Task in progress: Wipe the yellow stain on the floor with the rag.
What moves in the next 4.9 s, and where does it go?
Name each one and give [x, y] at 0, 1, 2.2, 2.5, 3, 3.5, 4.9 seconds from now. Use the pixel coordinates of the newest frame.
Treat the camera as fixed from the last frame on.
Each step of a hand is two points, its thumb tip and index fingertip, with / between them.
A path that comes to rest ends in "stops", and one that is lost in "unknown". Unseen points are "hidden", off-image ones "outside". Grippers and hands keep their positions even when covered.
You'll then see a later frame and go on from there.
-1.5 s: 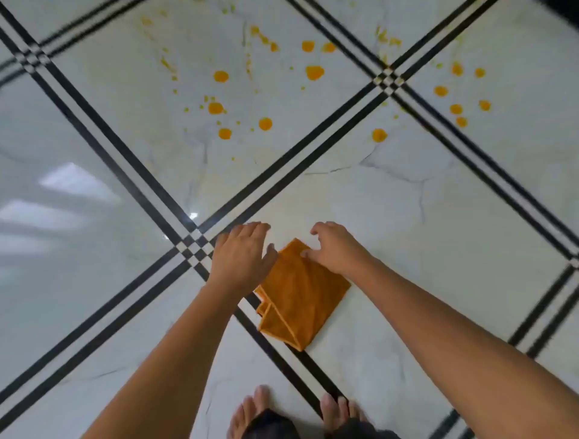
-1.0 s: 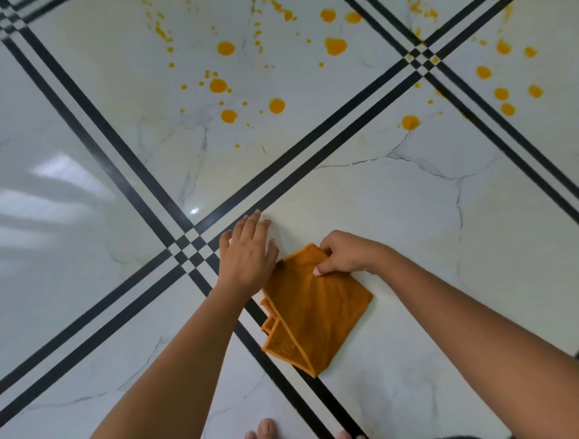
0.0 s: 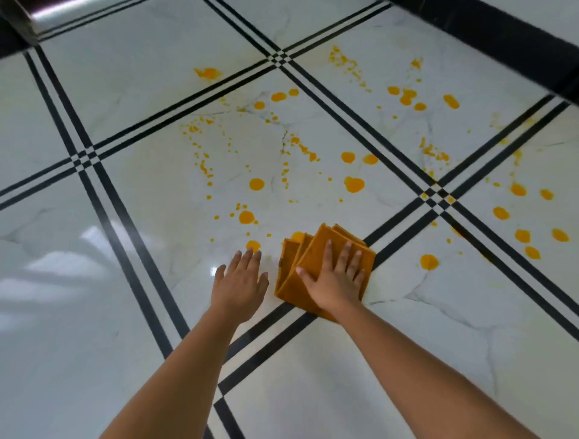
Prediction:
orange folded rag: [326, 272] [252, 241] [237, 206] [294, 202] [349, 219] [379, 197] [454, 214]
left hand: [265, 268]/[257, 244] [201, 277]/[177, 258] [214, 252]/[191, 233] [251, 248]/[231, 228] [300, 233]/[284, 213] [325, 241]/[309, 210] [478, 238]/[460, 199]
right hand: [299, 265]/[333, 238] [236, 262]/[226, 241] [221, 220]/[220, 196] [279, 211]/[280, 187] [329, 229]/[324, 207] [355, 201]/[361, 182] [502, 273]/[529, 272]

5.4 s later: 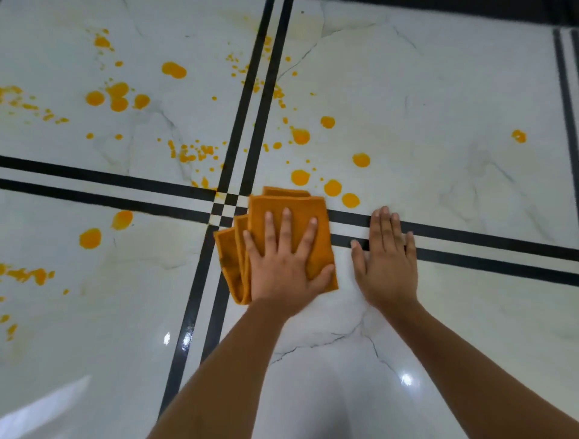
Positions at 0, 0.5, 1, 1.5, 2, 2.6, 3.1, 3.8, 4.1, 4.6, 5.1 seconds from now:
orange folded rag: [279, 244] [287, 217] [318, 206] [331, 166] [346, 189] [396, 196] [513, 148] [434, 168] [395, 174] [326, 138] [308, 126]
left hand: [330, 262]/[307, 214] [341, 232]/[321, 183] [368, 218]/[353, 177] [377, 173]/[364, 136] [390, 203]/[382, 170] [356, 171]/[347, 164] [468, 148]/[453, 124] [406, 158]/[377, 149] [361, 169]/[330, 161] [279, 174]/[256, 163] [239, 153]/[223, 143]
right hand: [356, 241]/[377, 215] [362, 230]/[394, 202] [394, 186]/[409, 162] [411, 187]/[416, 173] [416, 193]/[419, 178] [368, 198]/[374, 172] [496, 139]/[511, 122] [422, 165]/[416, 145] [379, 182]/[372, 158] [304, 144]/[307, 122] [289, 124]/[295, 105]

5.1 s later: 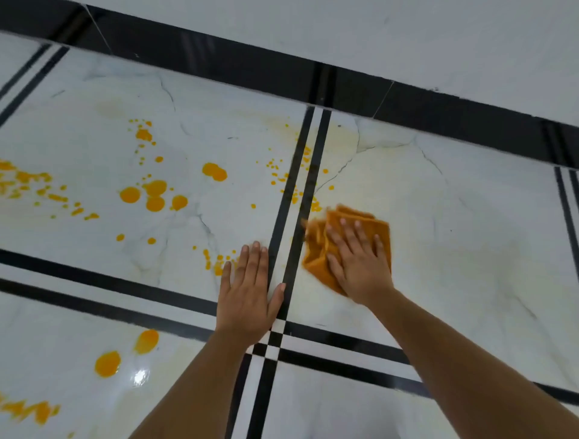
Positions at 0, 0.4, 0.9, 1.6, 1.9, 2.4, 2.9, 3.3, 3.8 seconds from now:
orange folded rag: [347, 249] [328, 229] [319, 198] [289, 137] [289, 144] [277, 203] [235, 245] [221, 297] [188, 301]
left hand: [280, 276]/[259, 253] [278, 259]/[256, 239] [276, 214]/[251, 201] [267, 173]/[236, 175] [266, 177]/[234, 179] [252, 225]/[220, 226] [215, 315]/[176, 302] [187, 347]/[157, 343] [156, 403]/[112, 382]
right hand: [330, 248]/[332, 221] [306, 229]/[315, 204] [295, 203]/[303, 174] [274, 141]/[263, 123] [274, 150]/[261, 133] [263, 217]/[246, 201] [207, 268]/[199, 232] [203, 329]/[182, 300] [162, 337]/[150, 299]

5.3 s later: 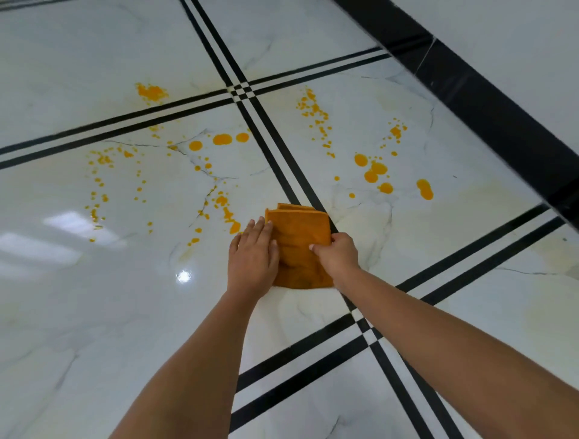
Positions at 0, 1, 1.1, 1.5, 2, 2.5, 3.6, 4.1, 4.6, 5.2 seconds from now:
orange folded rag: [299, 247] [290, 230] [272, 243] [256, 248] [243, 200] [224, 227] [156, 227] [96, 256] [177, 232] [271, 201]
left hand: [275, 239]/[269, 219] [206, 238]/[195, 215] [196, 241]/[186, 220] [189, 253]/[176, 233] [178, 256]/[153, 239] [177, 254]/[153, 237] [88, 285]/[57, 266] [57, 295]/[21, 279] [99, 278]/[73, 258] [231, 230]/[213, 215]
right hand: [310, 240]/[326, 236] [249, 230]/[258, 204] [239, 243]/[243, 217] [222, 258]/[226, 227] [211, 208]/[208, 183] [195, 245]/[183, 221] [117, 235]/[119, 208] [59, 280]/[47, 257] [145, 250]/[140, 227] [243, 207]/[238, 185]

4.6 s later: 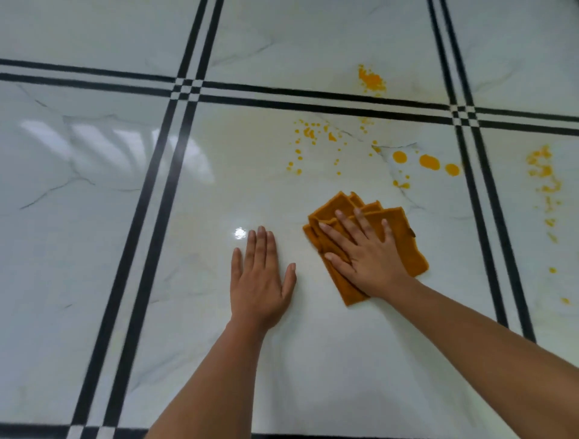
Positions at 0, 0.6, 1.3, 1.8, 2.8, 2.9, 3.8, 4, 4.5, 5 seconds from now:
orange folded rag: [365, 247] [474, 262] [527, 291] [578, 297] outside outside outside outside outside outside
left hand: [292, 263]/[266, 225] [415, 270]/[393, 240] outside/[543, 255] outside/[577, 264] outside outside outside outside outside outside
right hand: [328, 249]/[325, 220] [440, 253]/[439, 224] outside outside outside outside outside outside outside outside

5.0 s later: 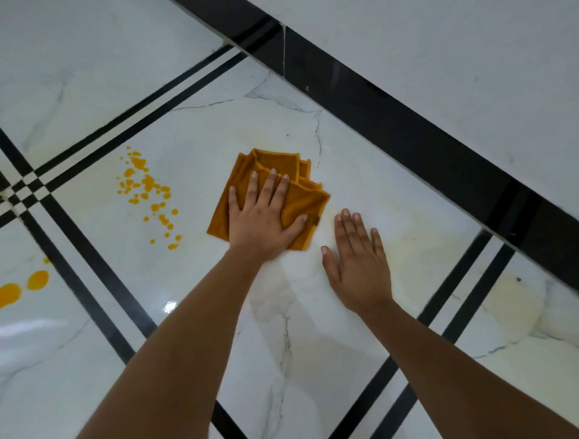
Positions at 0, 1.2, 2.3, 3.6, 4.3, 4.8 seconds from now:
orange folded rag: [268, 202] [262, 278] hidden hidden outside outside
left hand: [304, 210]/[282, 171] [214, 272]/[214, 243] unknown
right hand: [326, 245]/[341, 215] [261, 262]/[295, 237] unknown

